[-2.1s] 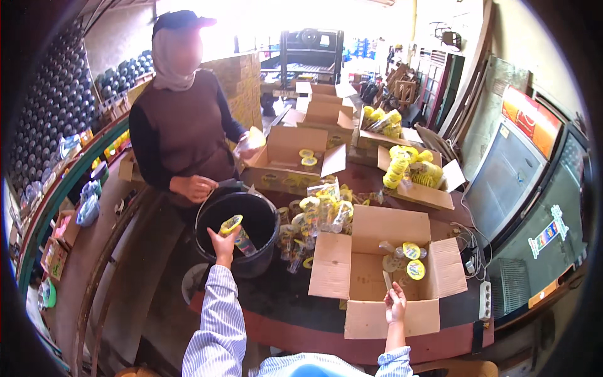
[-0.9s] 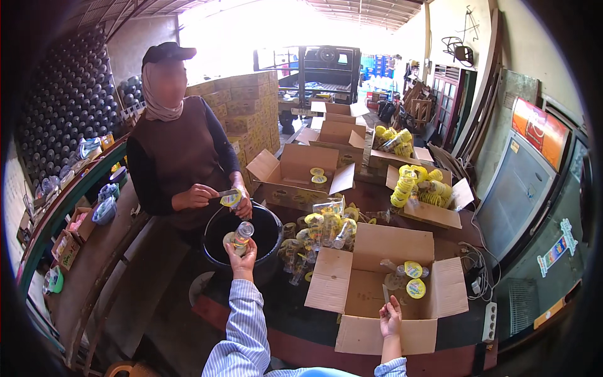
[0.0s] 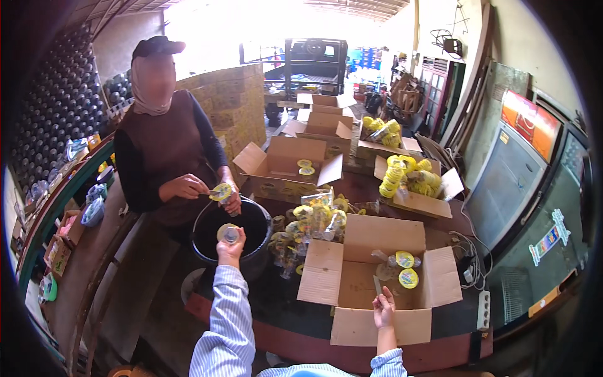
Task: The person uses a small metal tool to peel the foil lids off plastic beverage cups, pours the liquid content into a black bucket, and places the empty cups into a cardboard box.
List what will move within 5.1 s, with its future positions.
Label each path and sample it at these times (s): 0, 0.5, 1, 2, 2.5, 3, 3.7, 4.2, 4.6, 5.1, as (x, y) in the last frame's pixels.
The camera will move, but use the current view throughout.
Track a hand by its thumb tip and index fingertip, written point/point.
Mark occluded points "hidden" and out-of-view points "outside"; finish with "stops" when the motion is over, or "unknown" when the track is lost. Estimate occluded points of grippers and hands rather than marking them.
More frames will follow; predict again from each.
clear plastic cup with yellow lid: (229, 235) (246, 228) (229, 248) (233, 241) (236, 246) (232, 242) (228, 224) (249, 219) (294, 232) (289, 242)
left hand: (225, 233)/(231, 225) (240, 216)/(256, 219) (228, 256)/(226, 235) (237, 253)/(226, 232) (238, 256)/(229, 235) (237, 252)/(223, 233) (236, 222)/(237, 218) (255, 230)/(243, 214) (299, 230)/(279, 219) (300, 244)/(275, 231)

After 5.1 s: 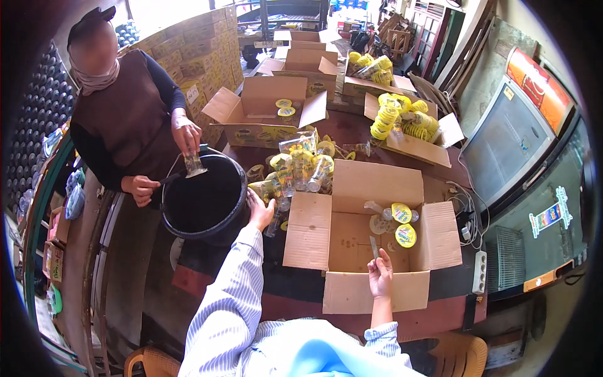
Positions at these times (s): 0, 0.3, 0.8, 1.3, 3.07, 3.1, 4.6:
small flat metal blade: (375, 248) (378, 250) (425, 282) (430, 285) (263, 232) (257, 228) (206, 203)
clear plastic cup with yellow lid: (405, 236) (405, 236) (405, 236) (400, 239) (200, 205) stops
left hand: (275, 197)/(247, 185) (307, 222)/(283, 201) (392, 248)/(385, 223) (400, 248)/(392, 225) (226, 213)/(188, 185) (226, 213)/(188, 185) (223, 217)/(182, 187)
right hand: (379, 257)/(382, 247) (381, 260)/(384, 250) (427, 291)/(430, 281) (433, 294)/(436, 286) (271, 243)/(272, 233) (266, 236)/(267, 226) (221, 214)/(211, 203)

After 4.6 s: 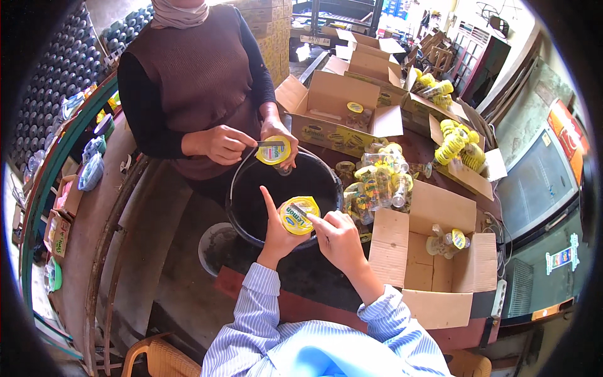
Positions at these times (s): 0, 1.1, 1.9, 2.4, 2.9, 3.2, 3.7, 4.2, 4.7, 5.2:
small flat metal blade: (301, 213) (300, 213) (303, 213) (310, 221) (317, 217) (320, 202) (315, 206) (316, 210) (314, 209) (302, 214)
left hand: (315, 229)/(263, 186) (314, 231)/(264, 187) (317, 231)/(267, 185) (313, 228)/(264, 186) (313, 227)/(263, 186) (314, 229)/(264, 186) (315, 230)/(276, 189) (311, 223)/(262, 187) stops
right hand: (319, 227)/(310, 214) (319, 225)/(307, 215) (319, 219)/(307, 212) (326, 229)/(315, 223) (334, 219)/(324, 212) (331, 213)/(327, 197) (326, 216)/(326, 202) (324, 219)/(323, 205) (323, 220)/(321, 206) (317, 227)/(309, 214)

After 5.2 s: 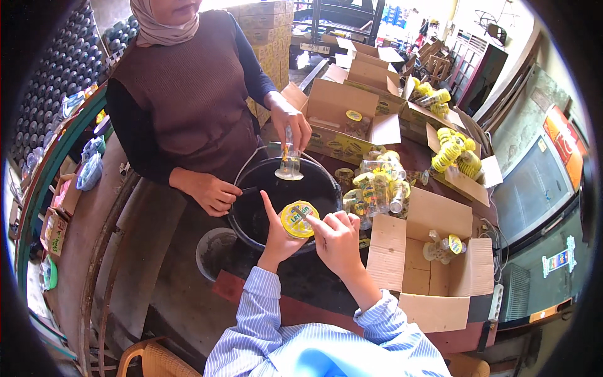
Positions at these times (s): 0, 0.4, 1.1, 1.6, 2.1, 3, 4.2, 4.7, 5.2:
small flat metal blade: (303, 216) (307, 219) (304, 220) (305, 218) (308, 216) (392, 239) (423, 262) stops
clear plastic cup with yellow lid: (300, 220) (300, 221) (303, 222) (302, 219) (303, 219) (297, 216) (262, 194) (269, 163) (275, 160)
left hand: (314, 230)/(263, 190) (314, 231)/(263, 190) (317, 230)/(267, 190) (316, 228)/(267, 187) (316, 227)/(271, 187) (309, 222)/(262, 187) (278, 202)/(289, 179) (288, 171)/(297, 162) (290, 165)/(298, 149)
right hand: (318, 228)/(310, 216) (317, 227)/(308, 217) (322, 231)/(314, 221) (322, 227)/(313, 220) (324, 223)/(315, 218) (398, 246)/(400, 233) (425, 268)/(428, 262) stops

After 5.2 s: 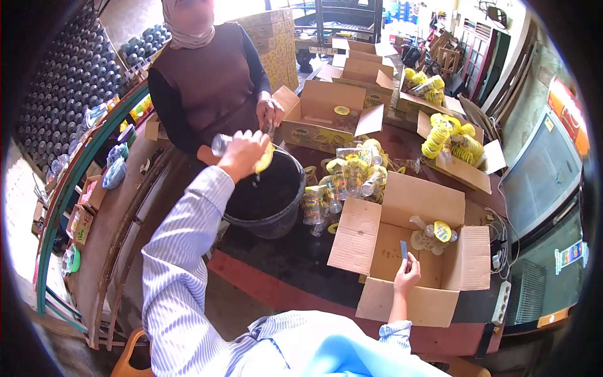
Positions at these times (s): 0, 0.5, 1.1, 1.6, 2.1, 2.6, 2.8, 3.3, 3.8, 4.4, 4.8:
small flat metal blade: (404, 251) (405, 251) (404, 251) (404, 251) (404, 251) (403, 252) (402, 252) (401, 251) (402, 254) (435, 256) (444, 262)
clear plastic cup with yellow lid: (243, 151) (253, 177) (253, 190) (248, 202) (247, 225) (248, 193) (245, 210) (315, 182) (327, 185) (319, 198) (319, 198)
left hand: (256, 154)/(261, 141) (264, 183)/(252, 162) (248, 208)/(244, 184) (240, 216)/(239, 195) (241, 222)/(238, 209) (243, 211)/(237, 194) (244, 223)/(237, 208) (324, 183)/(311, 169) (340, 186)/(316, 168) (377, 236)/(365, 209) (424, 245)/(423, 222)

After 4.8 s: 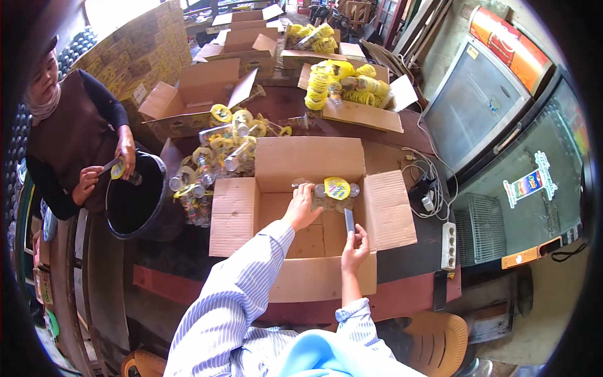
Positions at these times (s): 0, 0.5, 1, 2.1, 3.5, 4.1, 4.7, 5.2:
small flat metal blade: (350, 221) (341, 222) hidden hidden (128, 206) (127, 207) (132, 208) (134, 209)
clear plastic cup with yellow lid: (311, 189) (309, 196) (278, 205) (198, 266) (143, 210) stops
left hand: (320, 207)/(312, 182) (316, 201)/(311, 187) (259, 204)/(258, 198) (210, 278)/(200, 255) (153, 213)/(139, 197) stops
right hand: (352, 230)/(356, 223) (345, 231)/(349, 224) (343, 219)/(343, 211) (199, 238)/(205, 226) (141, 213)/(133, 205) (139, 211)/(131, 207) (146, 219)/(137, 209) (149, 220)/(138, 211)

